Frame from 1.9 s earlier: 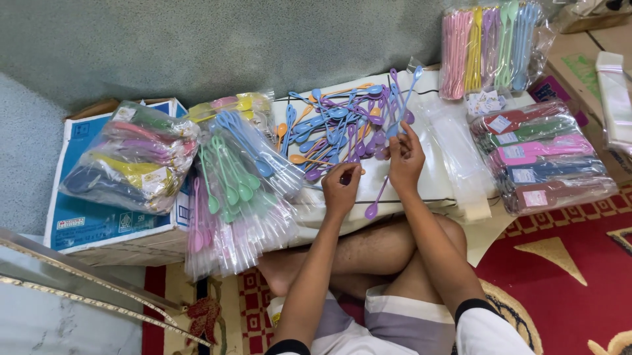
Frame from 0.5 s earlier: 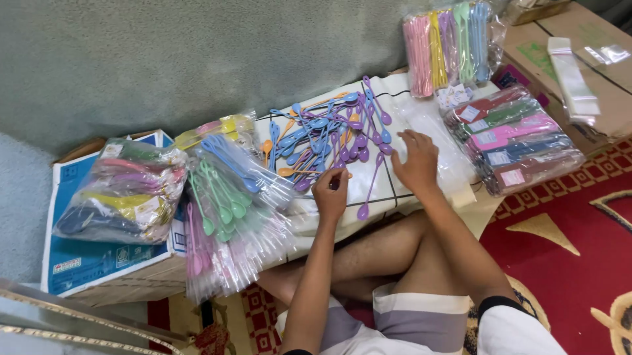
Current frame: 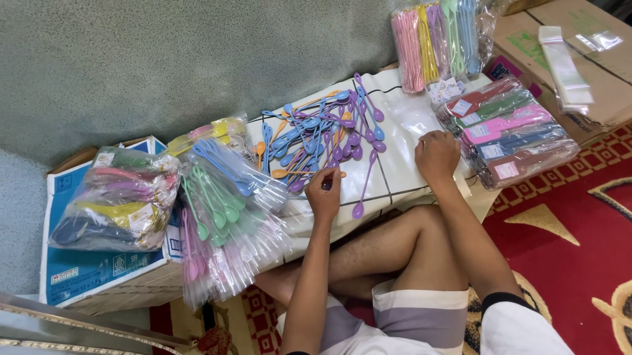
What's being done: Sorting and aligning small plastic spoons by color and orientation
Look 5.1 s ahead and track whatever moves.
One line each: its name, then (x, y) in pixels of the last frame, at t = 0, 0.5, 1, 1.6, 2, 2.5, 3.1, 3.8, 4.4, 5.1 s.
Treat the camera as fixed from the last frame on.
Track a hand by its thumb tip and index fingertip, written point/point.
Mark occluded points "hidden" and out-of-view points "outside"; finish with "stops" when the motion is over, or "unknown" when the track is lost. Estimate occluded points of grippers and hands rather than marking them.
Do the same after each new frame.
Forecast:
blue plastic spoon: (370, 112) (370, 112) (370, 112) (369, 117) (367, 117) (357, 132) (359, 150) stops
clear plastic sleeve: (425, 141) (414, 133) (332, 140) (326, 143) (317, 153) (305, 165) (302, 174) (294, 179) stops
left hand: (339, 170)/(339, 168) (340, 170)/(340, 168) (329, 170)/(330, 168) (327, 171)/(308, 163) (328, 171)/(310, 165) (325, 172)/(315, 162) (328, 170)/(330, 161) (333, 171)/(329, 166) (329, 170)/(301, 165) (329, 171)/(301, 164)
right hand: (422, 143)/(421, 140) (405, 131)/(406, 132) (330, 133)/(328, 123) (374, 140)/(375, 124) (385, 131)/(387, 115) (382, 135)/(376, 135) (382, 138)/(376, 139) (375, 141)/(376, 141) stops

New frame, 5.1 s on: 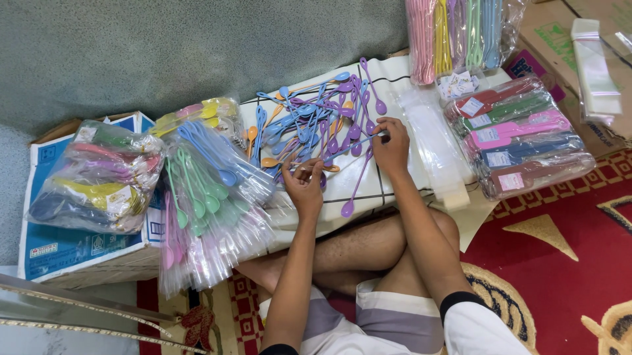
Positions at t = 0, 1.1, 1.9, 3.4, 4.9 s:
blue plastic spoon: (354, 146) (338, 152) (323, 158) (312, 129) (352, 126)
clear plastic sleeve: (278, 172) (279, 174) (278, 172) (296, 112) (357, 109)
left hand: (321, 163)/(293, 153) (320, 164)/(301, 156) (320, 163)/(305, 157) (339, 170)/(320, 148) (336, 167)/(328, 155)
right hand: (377, 137)/(376, 136) (376, 134)/(364, 138) (362, 145)/(353, 145) (338, 159)/(335, 151) (344, 151)/(347, 138)

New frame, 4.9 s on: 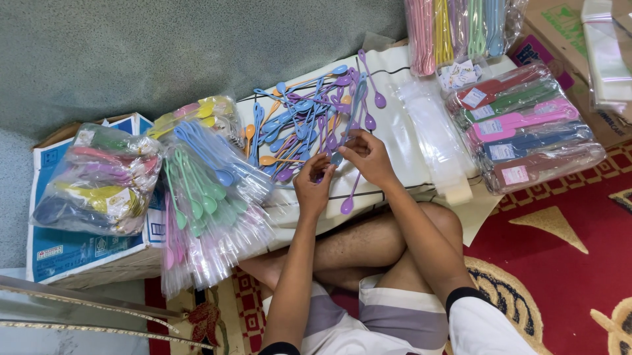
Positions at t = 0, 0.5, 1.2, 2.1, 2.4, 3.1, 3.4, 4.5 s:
blue plastic spoon: (350, 122) (352, 120) (358, 120) (358, 122) (356, 117) (368, 128) stops
clear plastic sleeve: (354, 106) (357, 106) (364, 110) (365, 112) (362, 107) (375, 119) stops
right hand: (341, 148)/(345, 135) (338, 149)/(342, 147) (337, 150)/(342, 147) (336, 155)/(339, 151) (329, 158)/(334, 156) (366, 127)/(372, 116) (363, 129)/(370, 120) (365, 128)/(368, 124)

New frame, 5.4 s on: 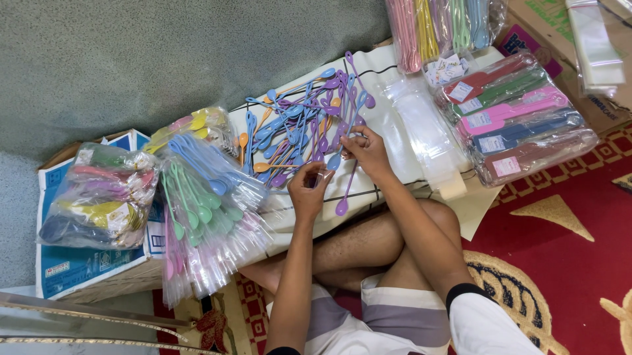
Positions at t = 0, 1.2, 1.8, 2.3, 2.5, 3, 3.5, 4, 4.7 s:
blue plastic spoon: (349, 129) (346, 127) (368, 114) (334, 107) (329, 102) (329, 97) (210, 149) (203, 165) (203, 165)
clear plastic sleeve: (353, 118) (349, 117) (372, 108) (335, 102) (329, 99) (328, 94) (210, 149) (216, 175) (216, 175)
left hand: (334, 171)/(323, 163) (332, 167)/(323, 164) (322, 167)/(326, 166) stops
right hand: (342, 138)/(346, 132) (338, 145)/(343, 133) (357, 126)/(361, 118) (327, 147)/(333, 126) (332, 147)/(336, 121) (327, 140)/(332, 117) (233, 186)/(226, 174) (209, 194)/(202, 185) (389, 128)/(393, 112)

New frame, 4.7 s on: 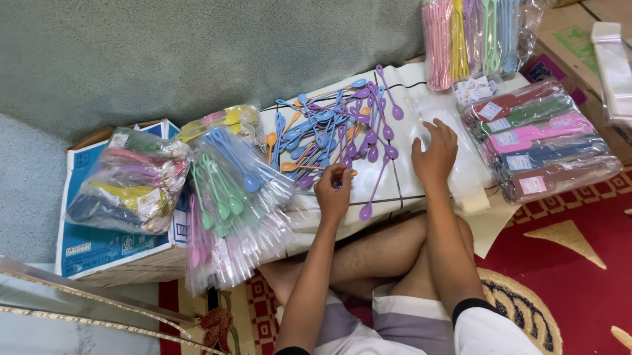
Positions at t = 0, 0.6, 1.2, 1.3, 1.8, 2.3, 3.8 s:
clear plastic sleeve: (449, 148) (448, 139) (442, 134) (441, 133) (366, 138) stops
left hand: (349, 169)/(347, 167) (350, 168)/(349, 166) (349, 169)/(348, 167) (349, 169)/(348, 167) (341, 170)/(339, 158) (343, 170)/(334, 156) (357, 173)/(360, 174)
right hand: (417, 140)/(422, 125) (432, 140)/(429, 131) (437, 137)/(435, 130) (437, 134)/(435, 127) (366, 153)/(361, 157) (365, 153)/(361, 159) (372, 142)/(360, 138)

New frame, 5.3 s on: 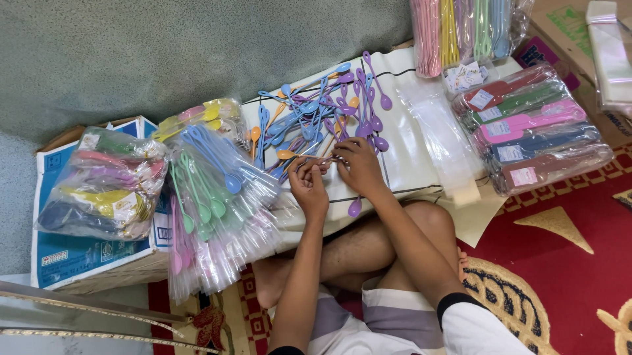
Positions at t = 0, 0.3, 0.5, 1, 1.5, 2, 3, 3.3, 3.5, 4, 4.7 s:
clear plastic sleeve: (324, 148) (320, 148) (317, 149) (311, 150) (310, 149) (310, 148) (308, 147) (311, 144) (314, 142) stops
orange plastic spoon: (315, 158) (328, 153) (331, 153) (336, 155) (336, 153) (347, 146) (355, 132) (358, 139) (357, 150) (353, 177) (371, 184)
purple plastic spoon: (341, 160) (355, 156) (364, 156) (363, 142) (363, 142) (375, 135) (396, 140) stops
left hand: (315, 166)/(304, 158) (315, 167)/(303, 158) (315, 166)/(302, 158) (313, 167)/(293, 160) (313, 166)/(293, 159) (314, 166)/(293, 158) (320, 164)/(298, 156) (328, 163)/(314, 157) (327, 163)/(318, 159) (325, 163)/(314, 161) (325, 163)/(312, 160)
right hand: (339, 162)/(332, 154) (356, 154)/(349, 148) (356, 153)/(353, 148) (370, 143)/(367, 140) (356, 148)/(357, 135) (373, 139)/(365, 133) (364, 135)/(363, 131) (365, 135)/(365, 130) (357, 144)/(356, 137) (353, 165)/(343, 158) (358, 178)/(348, 166)

